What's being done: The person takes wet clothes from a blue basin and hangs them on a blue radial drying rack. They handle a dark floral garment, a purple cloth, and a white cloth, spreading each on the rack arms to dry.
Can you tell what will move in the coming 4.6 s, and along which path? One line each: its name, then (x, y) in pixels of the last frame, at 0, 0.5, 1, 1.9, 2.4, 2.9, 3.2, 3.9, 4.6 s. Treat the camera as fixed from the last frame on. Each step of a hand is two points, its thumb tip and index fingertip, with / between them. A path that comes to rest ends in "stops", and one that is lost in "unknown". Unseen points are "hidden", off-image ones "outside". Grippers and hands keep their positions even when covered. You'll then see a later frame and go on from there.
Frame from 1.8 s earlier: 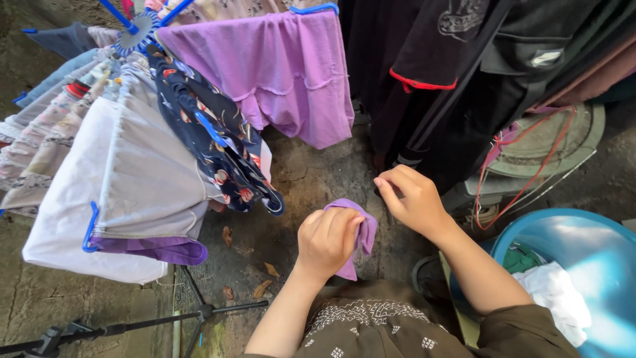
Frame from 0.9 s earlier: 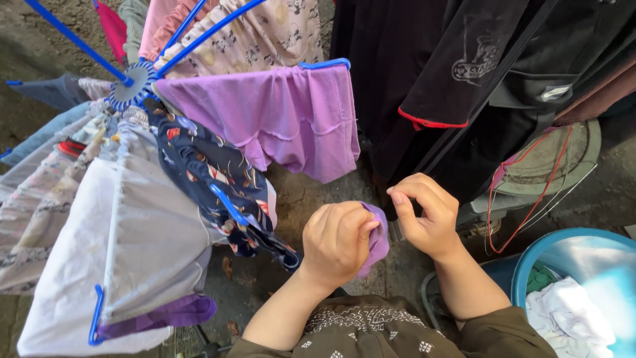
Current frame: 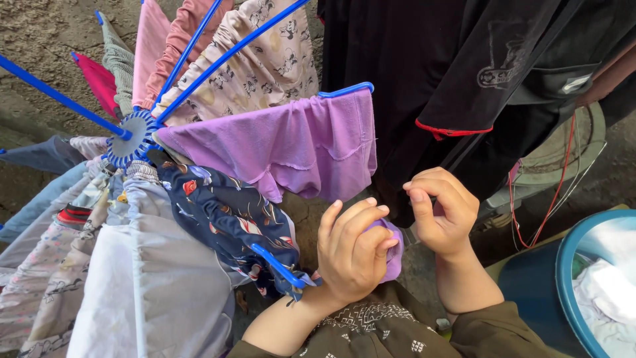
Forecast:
small lilac cloth: (391, 251) (384, 220) (402, 197) (424, 193) (438, 210) (434, 223) (426, 250) (375, 286) (338, 331)
blue radial drying rack: (130, 137) (130, 137) (130, 137) (161, 137) (179, 150) (186, 149) (183, 153) (168, 153) (155, 163)
left hand: (387, 242)/(385, 235) (374, 216)/(373, 208) (389, 189)/(386, 184) (404, 186)/(396, 184) (415, 201)/(406, 197) (415, 221)/(406, 217) (402, 241)/(396, 234) (349, 279)/(345, 267) (310, 329)/(310, 314)
right hand: (416, 186)/(409, 189) (403, 156)/(398, 157) (397, 127)/(395, 104) (390, 129)/(382, 116) (405, 144)/(395, 133) (418, 152)/(406, 144) (412, 169)/(399, 164) (374, 228)/(360, 218) (331, 297)/(326, 281)

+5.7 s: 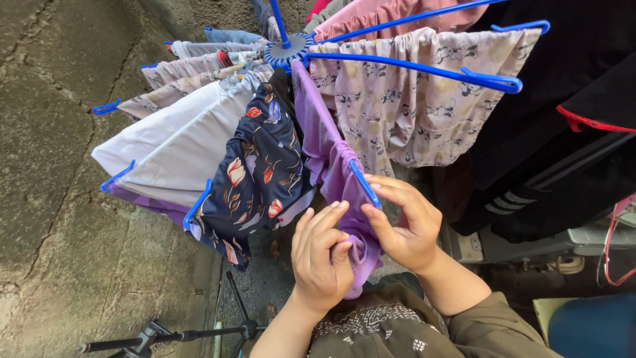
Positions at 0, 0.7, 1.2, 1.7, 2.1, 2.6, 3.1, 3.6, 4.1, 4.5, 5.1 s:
small lilac cloth: (362, 259) (369, 258) (377, 262) (388, 265) (397, 266) (414, 275) (435, 270) (453, 259) (467, 230) (484, 216) (480, 179)
blue radial drying rack: (288, 49) (296, 45) (302, 48) (307, 45) (310, 47) (307, 53) (307, 53) (287, 54) (282, 53) (274, 48) (274, 48)
left hand: (343, 244)/(344, 239) (351, 246)/(352, 240) (361, 252)/(361, 243) (379, 251)/(376, 245) (390, 247)/(388, 243) (412, 255)/(410, 249) (435, 246)/(432, 239) (446, 229)/(446, 231) (462, 200)/(455, 197) (480, 181)/(470, 177) (468, 160)/(459, 157)
right hand: (366, 207)/(374, 190) (372, 216)/(382, 192) (386, 219)/(388, 196) (395, 217)/(394, 194) (400, 214)/(396, 190) (413, 218)/(401, 195) (441, 212)/(426, 196) (472, 203)/(456, 189) (483, 195)/(464, 183) (485, 181)/(478, 173) (497, 133)/(485, 129)

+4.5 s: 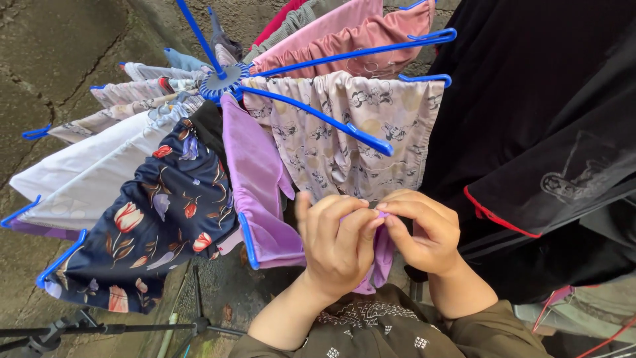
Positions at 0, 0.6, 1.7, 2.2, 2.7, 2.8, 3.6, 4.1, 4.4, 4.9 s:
small lilac cloth: (381, 254) (376, 217) (340, 179) (317, 188) (314, 184) (312, 182) (316, 178) (306, 174) (303, 179) (287, 183)
left hand: (372, 220)/(369, 214) (359, 198)/(357, 193) (309, 137)/(309, 145) (285, 138)/(285, 145) (276, 136)/(276, 141) (275, 133)/(276, 138) (300, 158)/(310, 155) (296, 163)/(304, 156) (290, 163)/(299, 157) (276, 170)/(285, 163)
right hand: (387, 217)/(382, 208) (395, 170)/(389, 165) (329, 131)/(332, 139) (300, 133)/(302, 139) (286, 122)/(286, 126) (284, 120)/(284, 123) (303, 121)/(302, 119) (308, 159)/(306, 160) (305, 162)/(304, 165) (290, 171)/(289, 171)

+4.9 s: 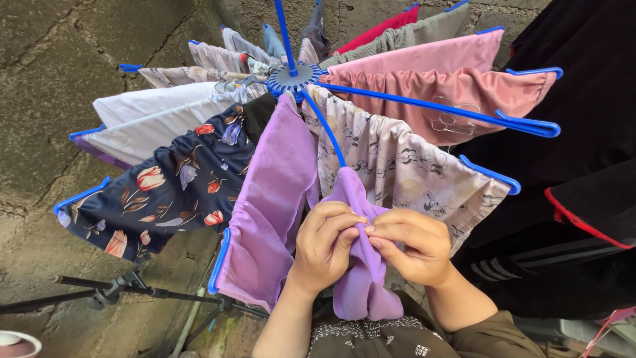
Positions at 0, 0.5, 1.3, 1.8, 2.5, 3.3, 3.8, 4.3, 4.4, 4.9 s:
small lilac cloth: (364, 249) (341, 263) (327, 279) (319, 280) (327, 245) (333, 221) (339, 216) (349, 233) (351, 232) (361, 213)
left hand: (354, 231)/(362, 219) (330, 241)/(340, 230) (315, 251)/(326, 231) (313, 273)/(315, 266) (323, 208)/(326, 208) (324, 168)/(327, 172) (325, 211)/(333, 202) (348, 237)/(342, 225) (346, 230)/(347, 218) (351, 198)/(353, 196)
right hand: (371, 237)/(368, 235) (346, 248)/(343, 248) (338, 272)/(328, 260) (334, 268)/(325, 261) (336, 202)/(331, 200) (341, 165)/(330, 158) (372, 215)/(357, 196) (368, 232)/(362, 225) (368, 230)/(360, 222) (371, 198)/(368, 192)

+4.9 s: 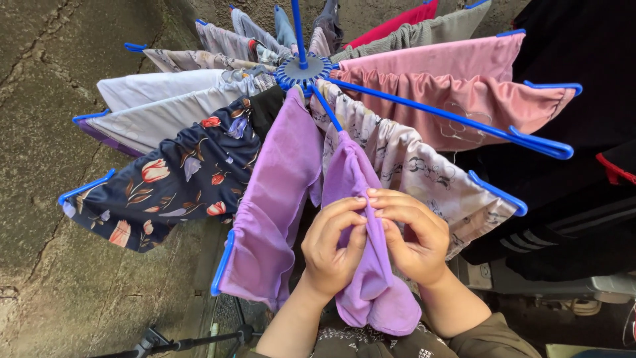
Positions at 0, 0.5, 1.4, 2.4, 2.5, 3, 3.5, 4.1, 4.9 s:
small lilac cloth: (372, 239) (360, 217) (353, 198) (359, 207) (360, 208) (357, 207) (333, 198) (337, 179) (335, 192)
left hand: (361, 224)/(362, 221) (348, 181)/(350, 179) (345, 156)/(345, 157) (364, 234)/(362, 227) (361, 232)/(362, 227) (351, 199)/(351, 196) (321, 195)/(332, 171) (350, 201)/(333, 157) (354, 237)/(335, 189)
right hand: (381, 223)/(377, 216) (366, 175)/(363, 173) (363, 148)/(353, 142) (382, 230)/(377, 222) (382, 230)/(376, 224) (370, 197)/(368, 193) (359, 186)/(342, 172) (354, 176)/(345, 159) (360, 215)/(350, 196)

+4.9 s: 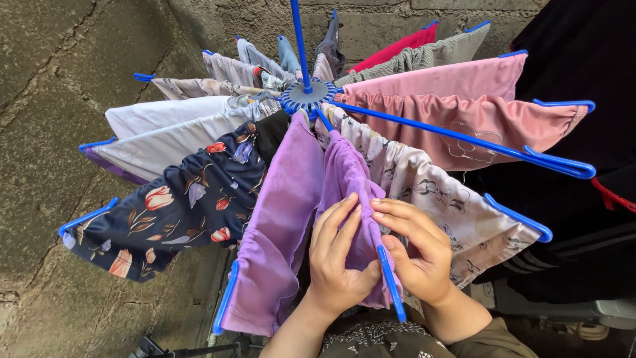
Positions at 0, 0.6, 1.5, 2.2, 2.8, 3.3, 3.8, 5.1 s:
small lilac cloth: (361, 214) (363, 238) (371, 230) (373, 224) (363, 209) (354, 200) (352, 192) (370, 197)
left hand: (383, 263)/(360, 210) (385, 286)/(373, 238) (351, 222)/(358, 186) (356, 185)/(356, 154) (342, 165)/(340, 138) (330, 150)/(329, 127) (330, 144)/(327, 121) (364, 220)/(360, 177)
right hand: (388, 239)/(376, 217) (398, 265)/(387, 238) (389, 206)/(377, 187) (381, 170)/(359, 152) (360, 150)/(330, 137) (350, 128)/(324, 118) (349, 121)/(327, 110) (418, 189)/(375, 159)

